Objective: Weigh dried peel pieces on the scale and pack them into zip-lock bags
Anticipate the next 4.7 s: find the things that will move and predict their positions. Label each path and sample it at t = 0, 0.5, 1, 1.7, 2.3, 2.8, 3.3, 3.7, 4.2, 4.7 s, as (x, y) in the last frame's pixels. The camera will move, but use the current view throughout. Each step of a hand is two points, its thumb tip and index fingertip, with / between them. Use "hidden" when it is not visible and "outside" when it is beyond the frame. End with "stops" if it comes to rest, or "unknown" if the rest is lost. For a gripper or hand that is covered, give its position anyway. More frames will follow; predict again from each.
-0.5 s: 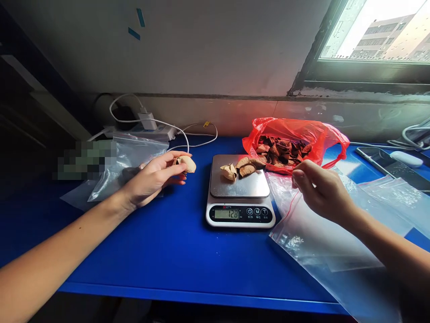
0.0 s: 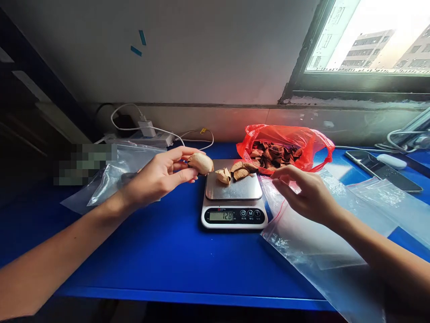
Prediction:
pale smooth peel piece: (201, 163) (282, 130) hidden hidden hidden hidden hidden hidden hidden hidden
bunch of brown peel pieces: (244, 170) (244, 170) (244, 170) (240, 171) (280, 155) hidden hidden hidden hidden hidden
round pale peel piece: hidden hidden hidden hidden (279, 135) (194, 158) (244, 174) (235, 170) (233, 174) (233, 174)
left hand: (200, 172)/(205, 158) (280, 137)/(278, 129) (229, 176)/(228, 161) (283, 139)/(283, 140) (271, 142)/(273, 135) (193, 163)/(200, 160) (235, 178)/(240, 174) (229, 167)/(237, 165) (190, 164)/(196, 160) (197, 180)/(203, 180)
right hand: (276, 181)/(275, 184) (268, 190)/(267, 193) (256, 178)/(252, 167) (254, 179)/(253, 177) (279, 155)/(286, 153) (279, 158)/(282, 160) (279, 170)/(276, 172) (274, 172)/(272, 174) (288, 212)/(277, 200) (286, 218)/(280, 211)

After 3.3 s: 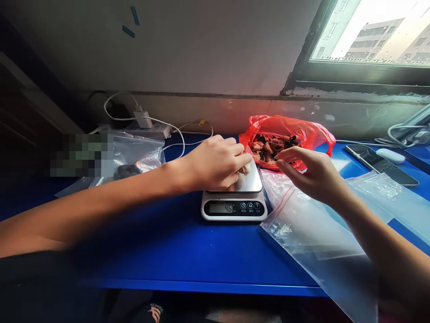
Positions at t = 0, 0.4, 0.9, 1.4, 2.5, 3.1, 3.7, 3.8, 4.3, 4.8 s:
small pale split peel piece: (220, 169) (220, 169) (220, 169) (220, 169) (220, 169) (214, 169) (233, 136) (269, 142) hidden hidden
round pale peel piece: (243, 167) (235, 163) stops
left hand: (234, 171)/(240, 167) (229, 160)/(236, 158) (188, 157)/(194, 152) (196, 173)/(202, 173) (194, 169)/(201, 167) (210, 168)/(208, 169) (232, 145)/(231, 146) (266, 142)/(265, 141) (262, 144)/(259, 138) (269, 137)/(265, 134)
right hand: (279, 163)/(276, 165) (274, 165)/(272, 167) (287, 204)/(276, 193) (284, 211)/(278, 204) (283, 209)/(276, 202) (271, 187)/(273, 186) (266, 183)/(265, 182) (265, 186)/(262, 185) (264, 193)/(259, 189) (263, 194)/(258, 189)

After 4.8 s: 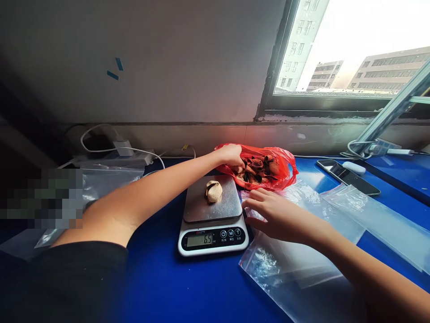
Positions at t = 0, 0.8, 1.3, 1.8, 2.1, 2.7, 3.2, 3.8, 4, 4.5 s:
round pale peel piece: (214, 191) (214, 191) (214, 191) (214, 191) (214, 191) (214, 191) (214, 191) (214, 191) (222, 191) (149, 169)
pale crumpled peel piece: (236, 168) (208, 171) (200, 195) stops
left hand: (249, 160)/(246, 156) (212, 167)/(211, 164) (193, 180)/(194, 177) (178, 199)/(181, 196) (178, 200)/(182, 197) (179, 201)/(183, 197) (179, 203)/(183, 198) (222, 199)/(220, 173) (228, 197)/(230, 186) (153, 162)/(158, 161)
right hand: (247, 218)/(241, 213) (247, 218)/(242, 213) (258, 228)/(249, 215) (265, 241)/(263, 237) (261, 240)/(259, 240) (260, 238)/(259, 241) (259, 238)/(256, 238) (258, 236)/(252, 238) (257, 235)/(252, 236) (259, 235)/(253, 234)

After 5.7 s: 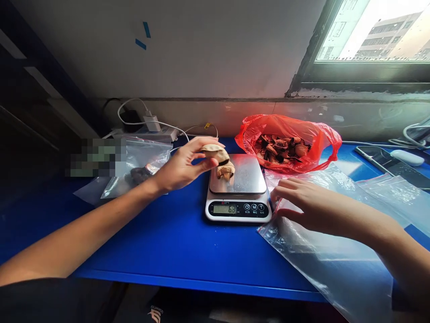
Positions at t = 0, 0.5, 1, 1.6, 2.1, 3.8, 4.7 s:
round pale peel piece: (214, 153) (247, 160) (183, 140) (198, 155) (211, 149) (215, 143) (254, 161)
pale crumpled peel piece: (225, 170) (232, 166) (173, 147) (190, 160) (201, 154) (208, 149) hidden
left hand: (221, 163)/(220, 149) (251, 171)/(253, 158) (193, 144)/(188, 139) (205, 161)/(203, 152) (219, 158)/(217, 148) (224, 150)/(222, 142) (255, 170)/(255, 162)
right hand: (278, 211)/(272, 206) (277, 211)/(271, 205) (277, 210)/(268, 202) (273, 222)/(263, 216) (271, 217)/(256, 206) (281, 224)/(261, 219) (278, 205)/(266, 192)

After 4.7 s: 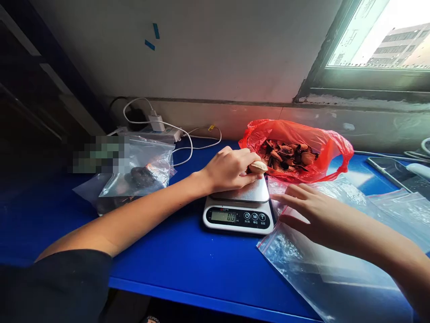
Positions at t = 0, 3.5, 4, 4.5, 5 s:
round pale peel piece: (257, 167) (244, 161) stops
pale crumpled peel piece: hidden (228, 172) (220, 177) (254, 143) hidden
dark brown peel piece: hidden hidden (276, 157) (303, 149) (306, 159)
left hand: (258, 176)/(258, 168) (224, 181)/(228, 167) (220, 181)/(225, 177) (256, 146)/(257, 143) (277, 148)/(279, 147)
right hand: (281, 216)/(269, 201) (312, 162)/(307, 161) (272, 165)/(279, 165) (294, 148)/(293, 152) (308, 159)/(308, 162)

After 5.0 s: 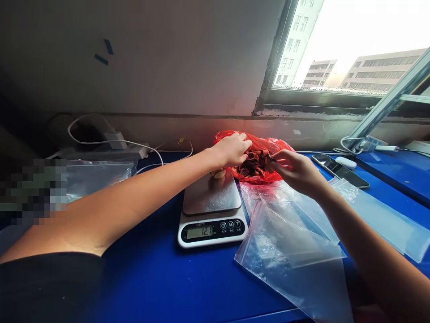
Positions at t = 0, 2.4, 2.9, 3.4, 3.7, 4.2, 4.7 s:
dark brown peel piece: (270, 164) hidden (201, 183) stops
empty clear zip-lock bag: (291, 260) hidden (283, 255) (285, 248) stops
left hand: (245, 157)/(247, 156) (288, 169)/(273, 164) (158, 187)/(159, 190) (170, 213)/(179, 215) (171, 214)/(181, 217) (170, 219)/(181, 221) (168, 218)/(178, 224)

